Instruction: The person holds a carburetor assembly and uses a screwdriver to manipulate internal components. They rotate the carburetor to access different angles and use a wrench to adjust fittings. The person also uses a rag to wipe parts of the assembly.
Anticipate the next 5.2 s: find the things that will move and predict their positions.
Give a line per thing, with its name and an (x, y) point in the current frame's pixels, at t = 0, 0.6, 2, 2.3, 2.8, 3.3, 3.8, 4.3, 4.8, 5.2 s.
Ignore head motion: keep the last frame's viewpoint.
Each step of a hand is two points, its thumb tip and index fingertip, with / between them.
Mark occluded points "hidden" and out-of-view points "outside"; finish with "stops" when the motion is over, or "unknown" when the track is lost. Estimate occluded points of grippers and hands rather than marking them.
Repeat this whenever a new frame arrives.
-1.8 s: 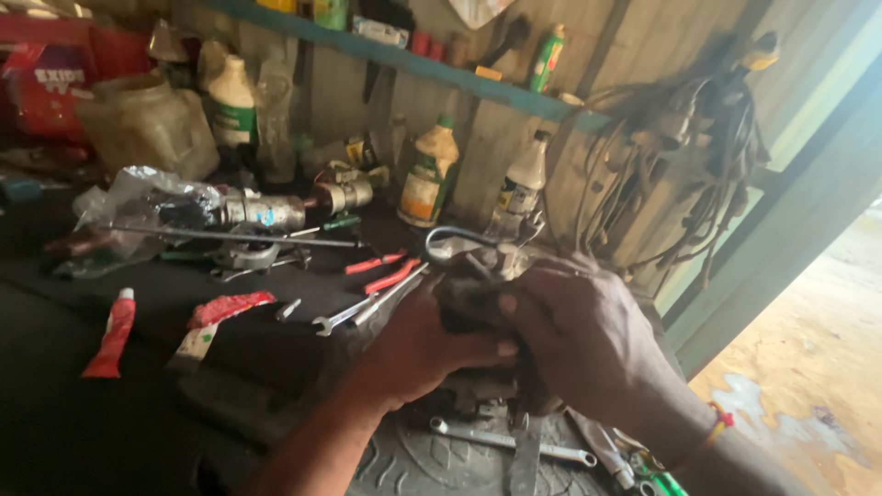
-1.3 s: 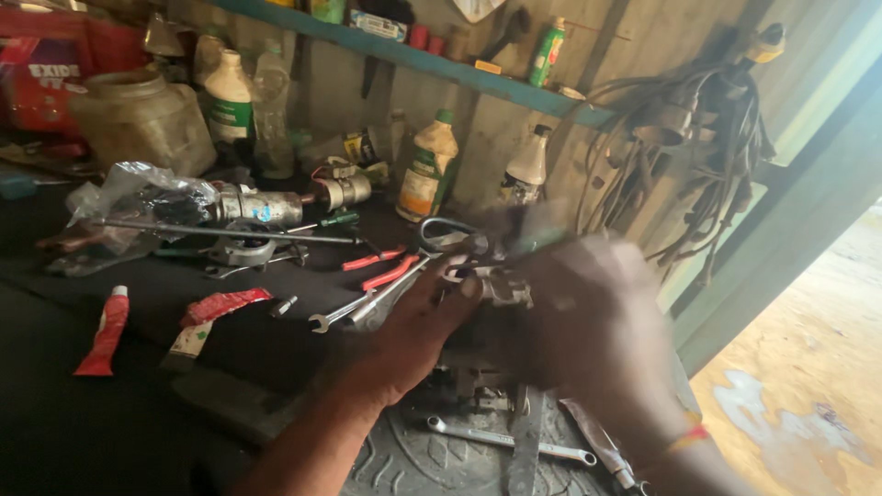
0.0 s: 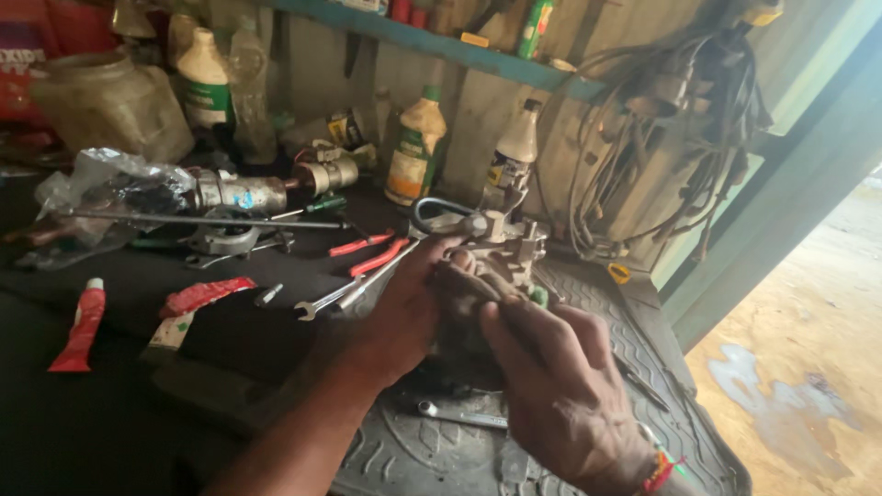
metal carburetor assembly with round cover: (480, 296) (477, 315) (486, 303) (475, 313) (454, 331) (445, 331) (435, 316) (429, 320) (423, 296) (412, 309)
dark dirty rag: (475, 317) (526, 373) (501, 348) (620, 367) (492, 324) (585, 341) (524, 353) (512, 307) (455, 330) (536, 368)
left hand: (463, 274)/(477, 245) (474, 268)/(482, 236) (457, 258)/(469, 240) (439, 263)/(457, 245) (410, 267)/(433, 250) (394, 255)/(420, 270) (378, 247)/(392, 266) (373, 244)/(388, 262) (360, 246)/(385, 260) (347, 259)/(385, 260)
right hand: (527, 364)/(497, 311) (551, 364)/(530, 332) (546, 386)/(535, 344) (603, 343)/(592, 328) (541, 366)/(528, 316) (622, 334)/(604, 287) (543, 352)/(532, 329) (534, 345)/(515, 295) (490, 403)/(459, 355) (557, 345)/(540, 320)

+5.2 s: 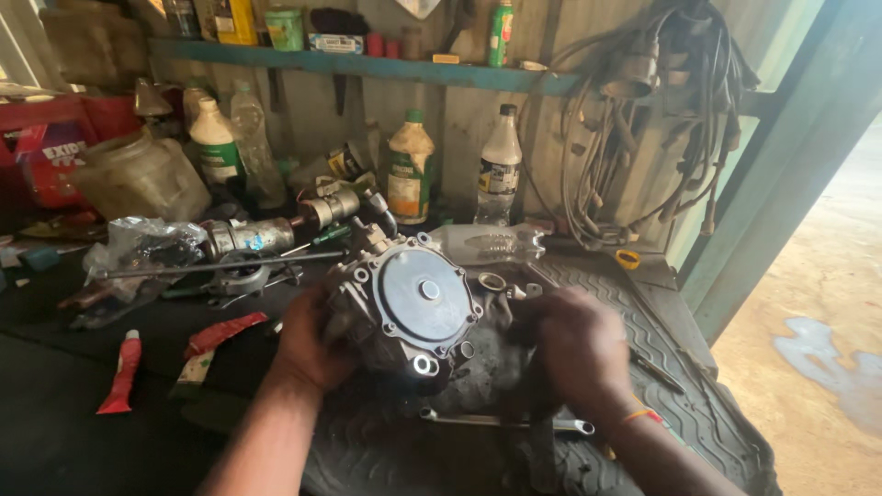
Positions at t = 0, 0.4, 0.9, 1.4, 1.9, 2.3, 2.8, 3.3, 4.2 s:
metal carburetor assembly with round cover: (407, 310) (406, 304) (399, 310) (388, 308) stops
dark dirty rag: (524, 351) (474, 296) (613, 338) (579, 328) (443, 320) (445, 318) (444, 338) (556, 335) (400, 327)
left hand: (339, 273)/(375, 268) (338, 270)/(350, 284) (334, 275)/(367, 269) (313, 255)/(366, 257) (316, 267)/(350, 266) (321, 272)/(352, 270) (322, 275)/(353, 274) stops
right hand: (542, 326)/(522, 304) (500, 334)/(475, 300) (643, 303)/(613, 295) (587, 322)/(595, 318) (474, 348)/(446, 317) (478, 344)/(445, 323) (492, 349)/(449, 326) (582, 293)/(566, 270) (447, 343)/(404, 301)

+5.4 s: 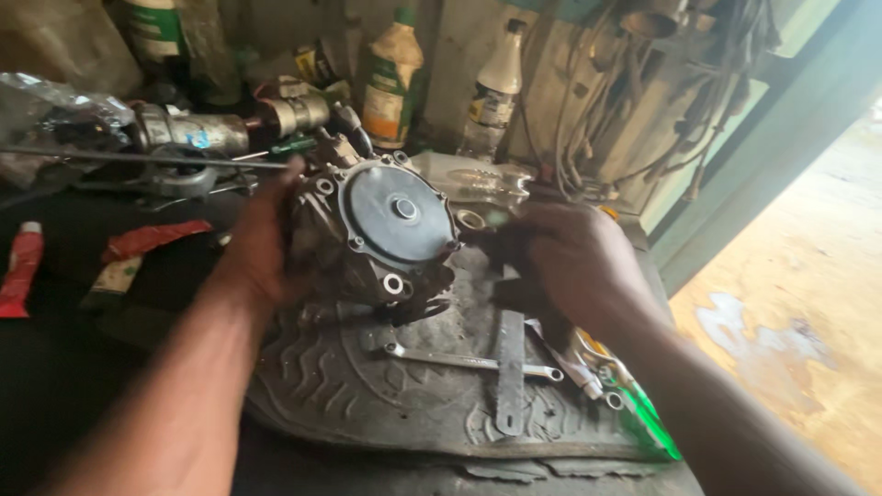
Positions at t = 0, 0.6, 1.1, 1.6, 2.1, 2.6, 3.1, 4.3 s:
metal carburetor assembly with round cover: (379, 231) (498, 284) (581, 298) (577, 308) (564, 310) (560, 311) (585, 325) (555, 307)
dark dirty rag: (517, 269) (632, 379) (629, 367) (659, 374) (684, 381) (623, 414) (635, 423) (631, 402)
left hand: (295, 169)/(333, 182) (483, 256)/(497, 205) (566, 265)/(610, 214) (628, 224)/(612, 231) (615, 215)/(602, 231) (604, 213)/(585, 229) (578, 255)/(545, 187) (536, 371)/(494, 262)
right hand: (541, 253)/(511, 235) (683, 341)/(658, 312) (673, 345)/(658, 312) (716, 342)/(705, 305) (698, 350)/(689, 310) (641, 457)/(639, 426) (657, 454)/(650, 412) (659, 389)/(654, 397)

